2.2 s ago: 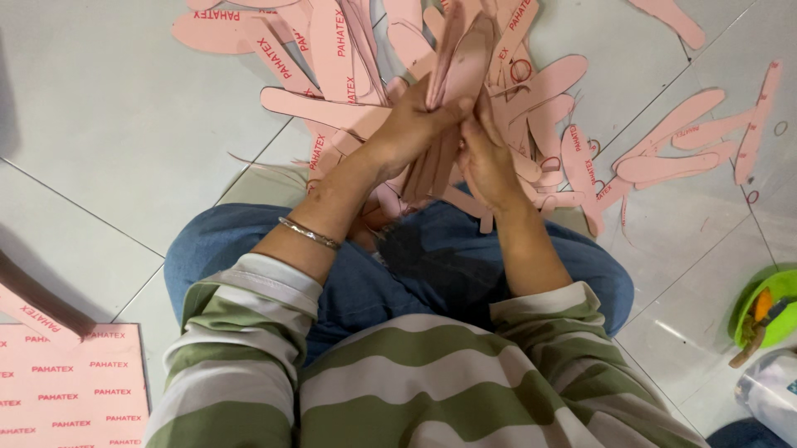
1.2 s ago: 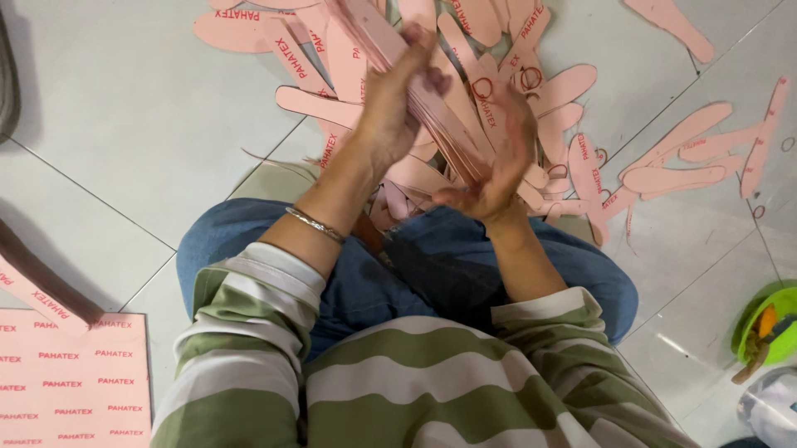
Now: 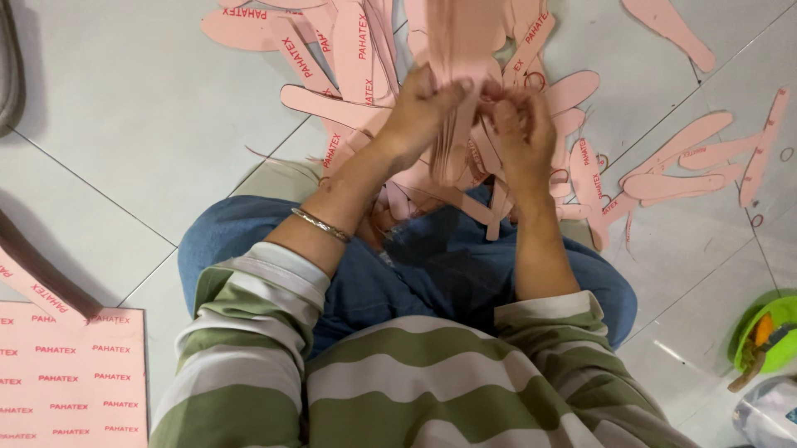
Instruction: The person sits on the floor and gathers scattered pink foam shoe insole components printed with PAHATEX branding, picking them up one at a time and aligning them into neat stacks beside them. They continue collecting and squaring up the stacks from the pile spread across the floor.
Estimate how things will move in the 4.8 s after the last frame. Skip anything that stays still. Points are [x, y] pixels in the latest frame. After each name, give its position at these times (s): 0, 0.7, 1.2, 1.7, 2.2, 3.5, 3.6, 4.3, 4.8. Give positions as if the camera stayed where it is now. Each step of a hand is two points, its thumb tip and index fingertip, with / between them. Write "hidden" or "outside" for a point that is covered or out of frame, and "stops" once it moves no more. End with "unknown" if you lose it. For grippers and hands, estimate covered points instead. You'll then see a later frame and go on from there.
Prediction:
stack of pink insoles: [458, 72] [472, 88] [461, 83] [460, 86] [482, 92] [510, 97] [492, 98] [527, 105] [530, 95]
left hand: [468, 81]/[482, 78] [479, 100]/[483, 89] [468, 86]/[485, 86] [462, 76]/[484, 80] [476, 107]/[476, 96] [468, 78]/[485, 80] [473, 86]/[483, 86] [461, 77]/[471, 78] [482, 67]/[485, 88]
right hand: [498, 105]/[495, 99] [500, 107]/[497, 100] [553, 91]/[552, 70] [557, 93]/[550, 77] [507, 107]/[501, 96] [529, 106]/[527, 74] [507, 116]/[505, 90] [540, 100]/[535, 78] [541, 97]/[537, 71]

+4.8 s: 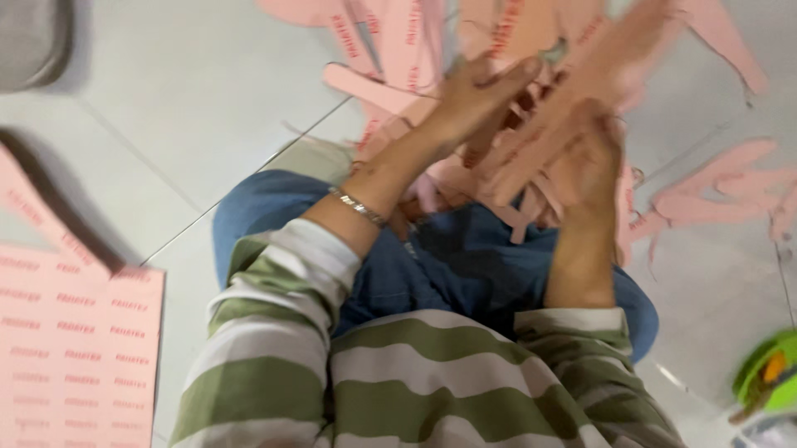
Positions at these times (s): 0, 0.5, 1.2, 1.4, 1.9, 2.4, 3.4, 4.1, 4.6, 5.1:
stack of pink insoles: [575, 102] [572, 105] [528, 197] [481, 232] [441, 215] [306, 181] [135, 137] [111, 131] [56, 139] [71, 166]
stack of pink insoles: [44, 212] [44, 212] [44, 212] [44, 212] [44, 212] [44, 212] [44, 212] [44, 212] [6, 176] [51, 185]
left hand: [533, 68]/[530, 90] [598, 131]/[572, 120] [503, 195]/[551, 233] [446, 210]/[524, 265] [433, 217]/[471, 206] [187, 135]/[181, 137] [155, 149]/[133, 149] [133, 140]/[90, 142] [84, 145]/[9, 154] [97, 159]/[46, 160]
right hand: [588, 105]/[587, 78] [562, 110]/[559, 83] [559, 161]/[609, 87] [539, 188]/[573, 101] [460, 177]/[482, 113] [522, 161]/[541, 115] [594, 186]/[606, 170] [591, 188]/[602, 173] [591, 189]/[601, 175] [571, 195]/[579, 184]

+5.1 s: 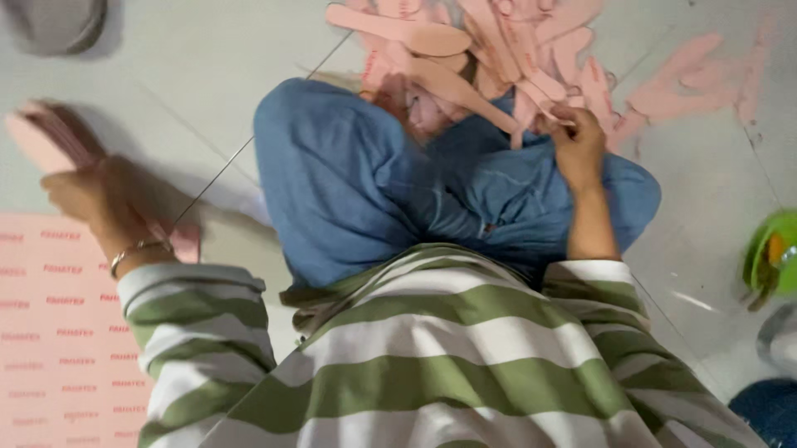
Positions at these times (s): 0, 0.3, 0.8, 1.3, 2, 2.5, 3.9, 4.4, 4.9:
stack of pink insoles: [87, 168] [111, 173] [324, 179] [320, 191] [332, 123] [440, 221] [153, 125] [128, 113] [102, 128]
stack of pink insoles: [77, 172] [107, 175] [334, 179] [325, 191] [334, 122] [440, 221] [147, 125] [123, 113] [95, 127]
left hand: [111, 159]/[63, 165] [136, 162]/[94, 166] [335, 197]/[308, 139] [312, 215]/[303, 166] [407, 199]/[320, 128] [420, 285]/[448, 235] [185, 150]/[138, 123] [161, 131]/[111, 109] [127, 119]/[110, 120]
right hand: [552, 121]/[557, 110] [532, 124]/[536, 111] [349, 207]/[342, 113] [375, 202]/[347, 164] [389, 200]/[405, 140] [490, 208]/[498, 132] [503, 164]/[506, 146] [507, 162]/[504, 148] [501, 163]/[498, 151]

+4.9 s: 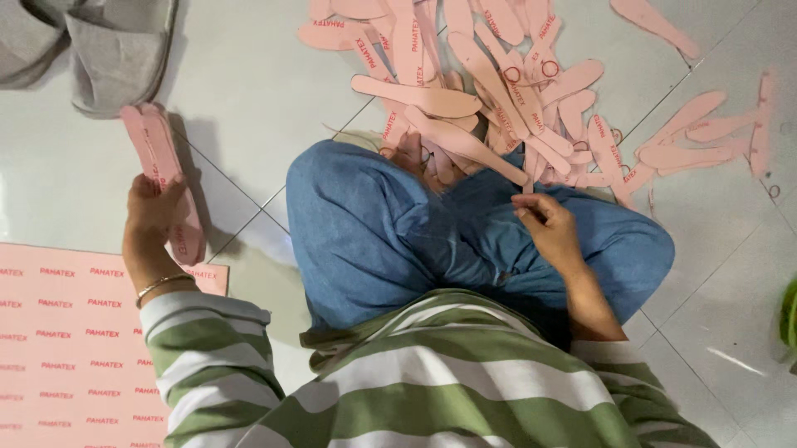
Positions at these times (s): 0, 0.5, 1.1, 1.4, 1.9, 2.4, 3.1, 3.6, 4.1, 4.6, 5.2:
small bunch of pink insoles: hidden hidden hidden hidden hidden [474, 8] [446, 50] [415, 36] [425, 27] [470, 22] [443, 52]
pink foam insole: hidden hidden hidden hidden hidden hidden hidden hidden outside [514, 79] [481, 76]
left hand: [184, 172]/[170, 173] [180, 184]/[143, 170] [187, 107]/[82, 59] outside [405, 8]/outside [439, 33]/[417, 16] [430, 21]/[458, 29] [425, 26]/[425, 11] [459, 21]/[452, 17] [496, 46]/[500, 50] [476, 59]/[466, 46]
right hand: [519, 211]/[516, 200] [513, 215]/[511, 203] [518, 188]/[513, 173] [473, 50]/[464, 19] outside [463, 51]/[463, 27] [459, 35]/[441, 31] unknown

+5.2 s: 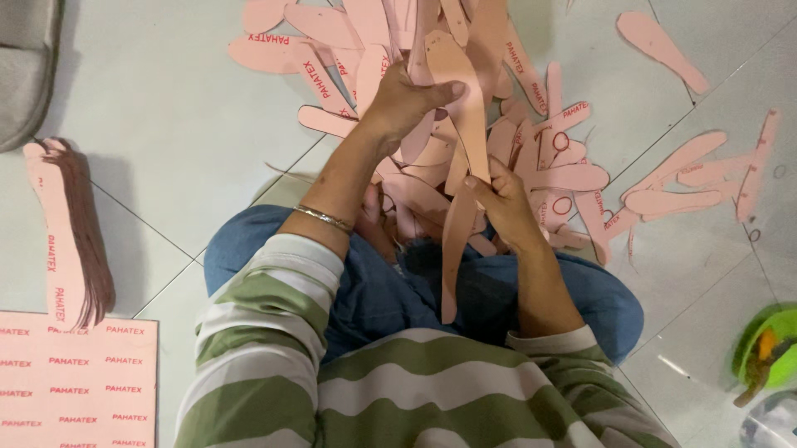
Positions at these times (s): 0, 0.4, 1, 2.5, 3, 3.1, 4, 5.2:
small bunch of pink insoles: [421, 72] [410, 70] [388, 56] [371, 47] [402, 80] [404, 89] [514, 88] [424, 88]
pink foam insole: [463, 102] [454, 107] [464, 99] [413, 74] hidden hidden hidden hidden
pink foam insole: [457, 239] [457, 239] [464, 230] [491, 190] hidden hidden hidden hidden
pink foam insole: hidden hidden hidden [395, 189] [483, 80] [504, 79] [520, 89] [434, 107]
left hand: [459, 88]/[449, 66] [445, 85]/[444, 66] [422, 58]/[419, 49] [404, 50]/[392, 35] [421, 47]/[429, 50] [409, 41]/[431, 54] [360, 28]/[446, 7] [442, 51]/[460, 53]
right hand: [466, 179]/[464, 174] [463, 179]/[457, 162] [484, 167]/[479, 149] [418, 212]/[423, 171] [502, 142]/[503, 131] [525, 140]/[530, 126] [517, 138]/[518, 136] [446, 178]/[449, 139]

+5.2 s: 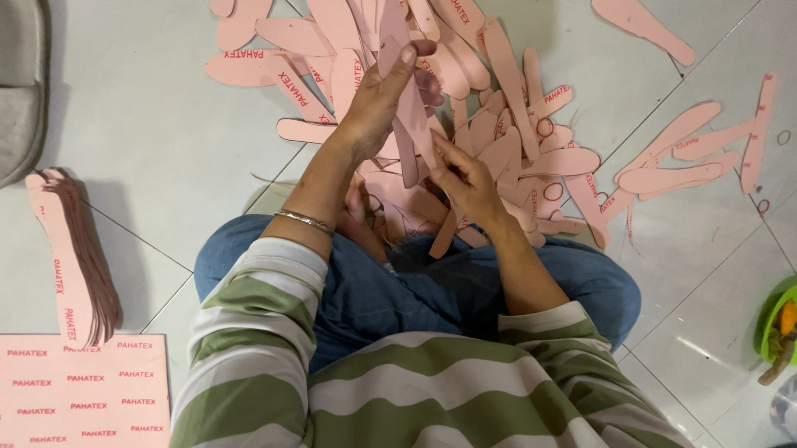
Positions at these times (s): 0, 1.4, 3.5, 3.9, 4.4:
small bunch of pink insoles: [398, 87] hidden [360, 102] [414, 165] [373, 126]
right hand: [433, 174]/[433, 135] [376, 174]/[403, 151] [476, 191]/[478, 148] [476, 132]/[495, 91] [493, 118]/[508, 95]

